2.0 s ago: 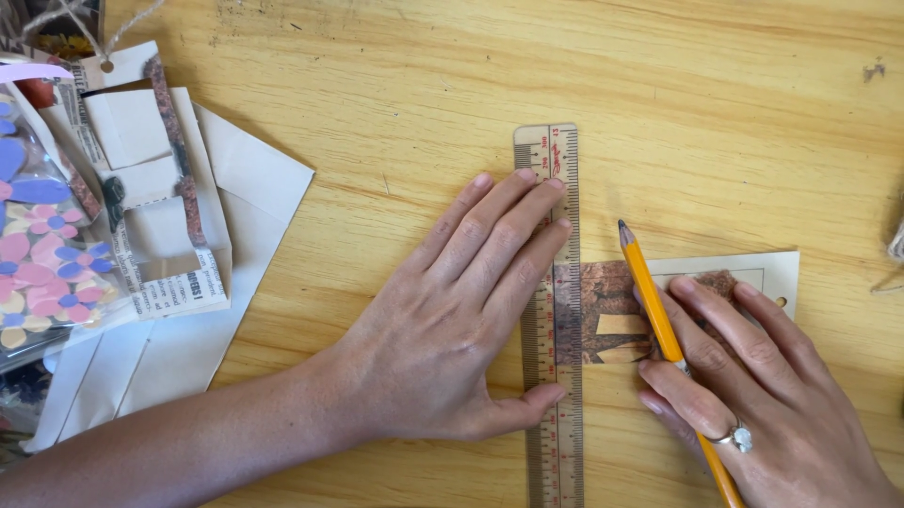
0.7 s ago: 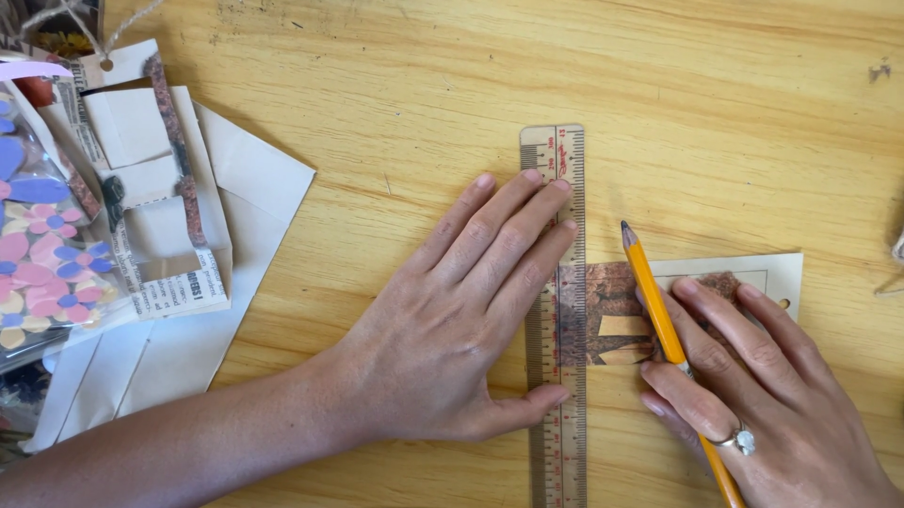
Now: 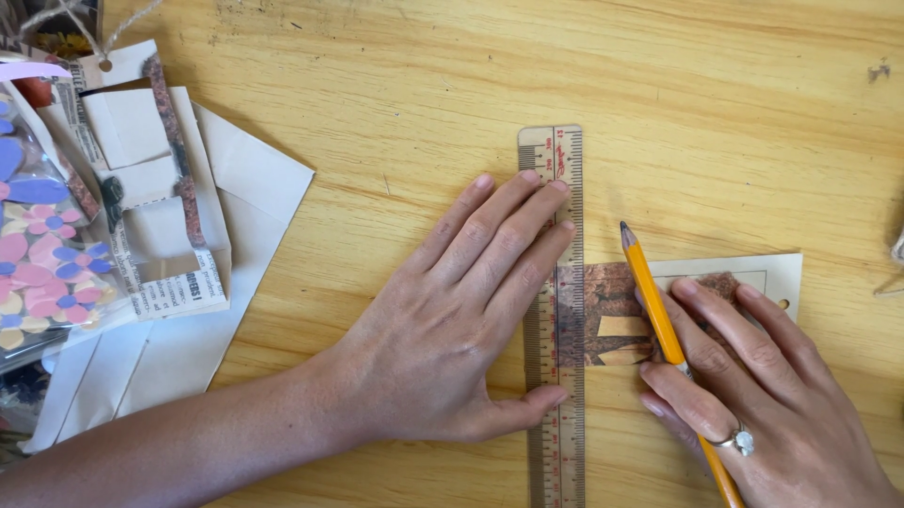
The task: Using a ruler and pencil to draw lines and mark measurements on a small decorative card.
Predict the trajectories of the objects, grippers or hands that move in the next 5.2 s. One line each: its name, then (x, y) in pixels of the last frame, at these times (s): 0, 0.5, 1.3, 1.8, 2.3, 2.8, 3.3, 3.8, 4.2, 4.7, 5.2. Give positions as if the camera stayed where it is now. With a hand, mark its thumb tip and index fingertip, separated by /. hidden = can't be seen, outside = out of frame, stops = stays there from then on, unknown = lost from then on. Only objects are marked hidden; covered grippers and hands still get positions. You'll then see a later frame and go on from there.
yellow pencil: (686, 377) (688, 377) (687, 377) (686, 377) (687, 376) (810, 391) (767, 385) (757, 407) (731, 402) (725, 402) (761, 419)
right hand: (655, 399)/(648, 378) (659, 400)/(650, 378) (657, 401)/(647, 378) (656, 398)/(649, 377) (657, 398)/(647, 374) (815, 447)/(765, 355) (772, 403)/(719, 342) (789, 429)/(745, 368) (742, 411)/(716, 380) (730, 410)/(727, 388) (790, 445)/(747, 398)

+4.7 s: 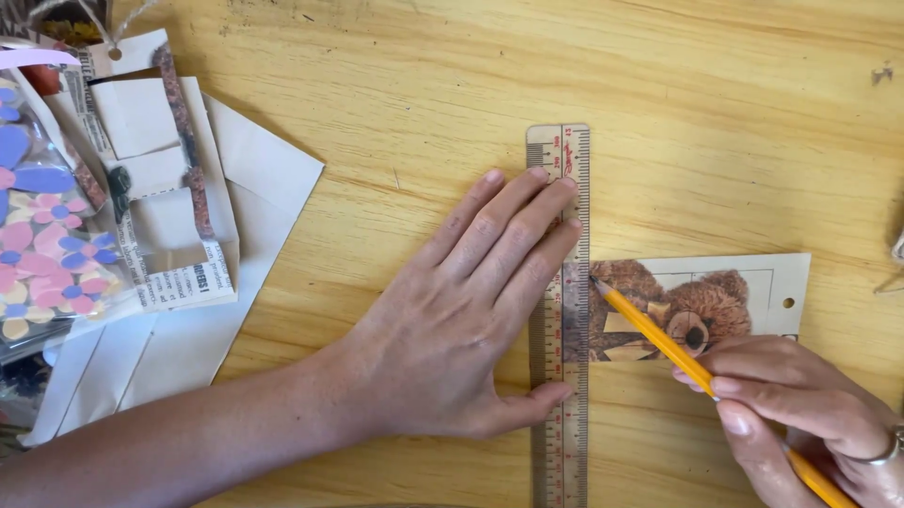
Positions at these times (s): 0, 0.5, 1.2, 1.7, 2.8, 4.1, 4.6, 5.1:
clear plastic ruler: (561, 330) (562, 330) (561, 331) (561, 331) (560, 330) (560, 331) (560, 330) (535, 316)
yellow pencil: (727, 399) (762, 417) (741, 387) (740, 387) (714, 420) (747, 395) (732, 393) (720, 381)
left hand: (583, 392)/(581, 226) (585, 391)/(581, 225) (587, 390)/(582, 225) (585, 390)/(581, 225) (585, 393)/(582, 225) (585, 397)/(581, 230) (584, 397)/(578, 229) (536, 354)/(583, 222)
right hand: (732, 407)/(729, 386) (791, 442)/(748, 396) (759, 436)/(691, 357) (758, 435)/(690, 355) (735, 443)/(698, 381) (739, 466)/(706, 361) (726, 425)/(689, 355) (684, 372)/(653, 336)

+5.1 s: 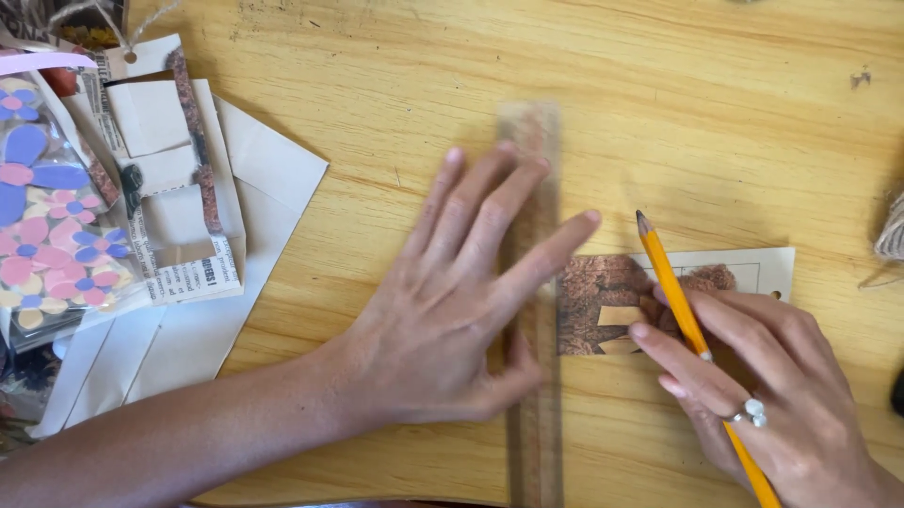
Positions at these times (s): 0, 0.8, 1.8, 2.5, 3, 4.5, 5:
clear plastic ruler: (533, 310) (494, 297) stops
yellow pencil: (710, 370) (865, 371) (898, 326) (895, 321) (899, 324) (799, 370) (881, 363)
teddy bear card: (672, 301) (704, 328) (686, 317) (669, 323) (603, 303) (597, 325) (584, 318)
left hand: (533, 344)/(577, 216) (526, 432)/(631, 389) (549, 379)/(612, 342) (515, 417)/(602, 352) (528, 418)/(612, 358) (578, 373)/(629, 300) (545, 347)/(679, 258)
right hand: (677, 362)/(646, 327) (831, 376)/(746, 321) outside/(822, 303) outside/(827, 304) outside/(830, 303) (693, 338)/(722, 305) (770, 301)/(788, 281)

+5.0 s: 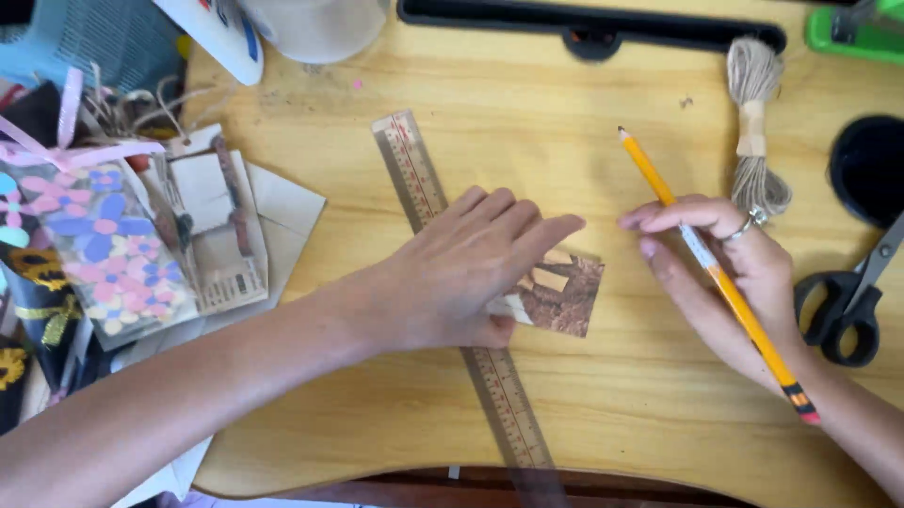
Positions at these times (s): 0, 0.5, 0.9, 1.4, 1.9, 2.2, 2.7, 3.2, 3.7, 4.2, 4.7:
yellow pencil: (715, 272) (695, 151) (685, 161) (696, 162) (716, 172) (708, 153) (706, 164) stops
teddy bear card: (520, 282) (493, 150) (498, 167) (515, 162) (619, 25) (575, 52) (593, 52) stops
left hand: (502, 319)/(575, 226) (481, 165)/(529, 138) (484, 173)/(524, 158) (512, 186)/(521, 150) (560, 159)/(564, 114) (548, 146)/(562, 143) (535, 125)/(545, 145) (529, 125)/(543, 138) stops
right hand: (643, 248)/(645, 228) (629, 133)/(634, 115) (617, 147)/(633, 129) (614, 147)/(637, 128) (625, 141)/(668, 118) (634, 131)/(670, 112) (620, 137)/(666, 116) stops

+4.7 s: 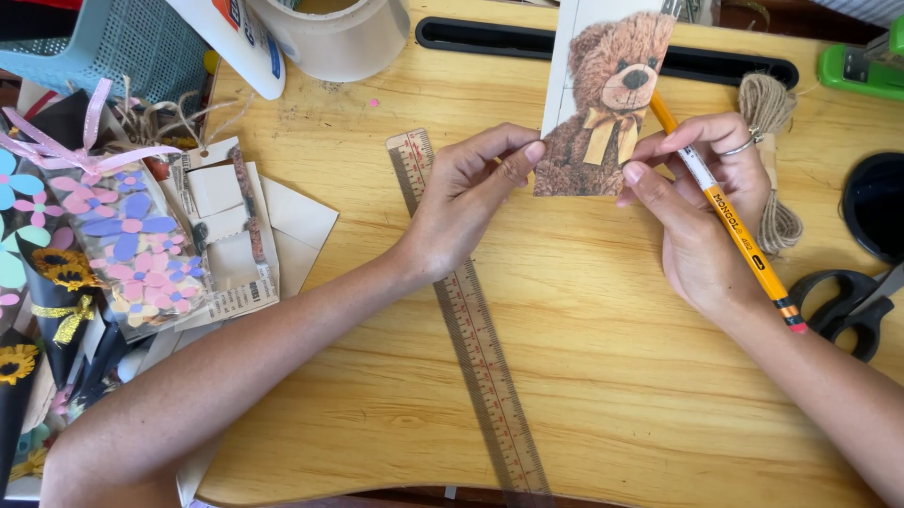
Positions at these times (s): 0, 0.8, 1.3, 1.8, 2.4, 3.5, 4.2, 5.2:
clear plastic ruler: (463, 308) (463, 308) (463, 308) (463, 308) (463, 308) (463, 308) hidden (555, 323)
yellow pencil: (716, 198) (716, 197) (749, 200) (748, 181) (723, 188) (696, 197) (694, 379) (672, 347)
teddy bear card: (603, 87) (602, 88) (622, 123) (583, 253) (589, 239) (574, 257) (580, 314) (579, 312)
left hand: (537, 150)/(551, 162) (537, 151)/(552, 162) (534, 163)/(538, 190) (545, 223)/(516, 238) (548, 206)/(539, 222) (503, 169)/(536, 134) unknown
right hand: (628, 170)/(674, 149) (628, 170)/(674, 149) (682, 151)/(711, 135) (699, 138)/(704, 132) (668, 153)/(670, 145) (644, 158)/(635, 145) (647, 361)/(628, 336) (646, 364)/(624, 332)

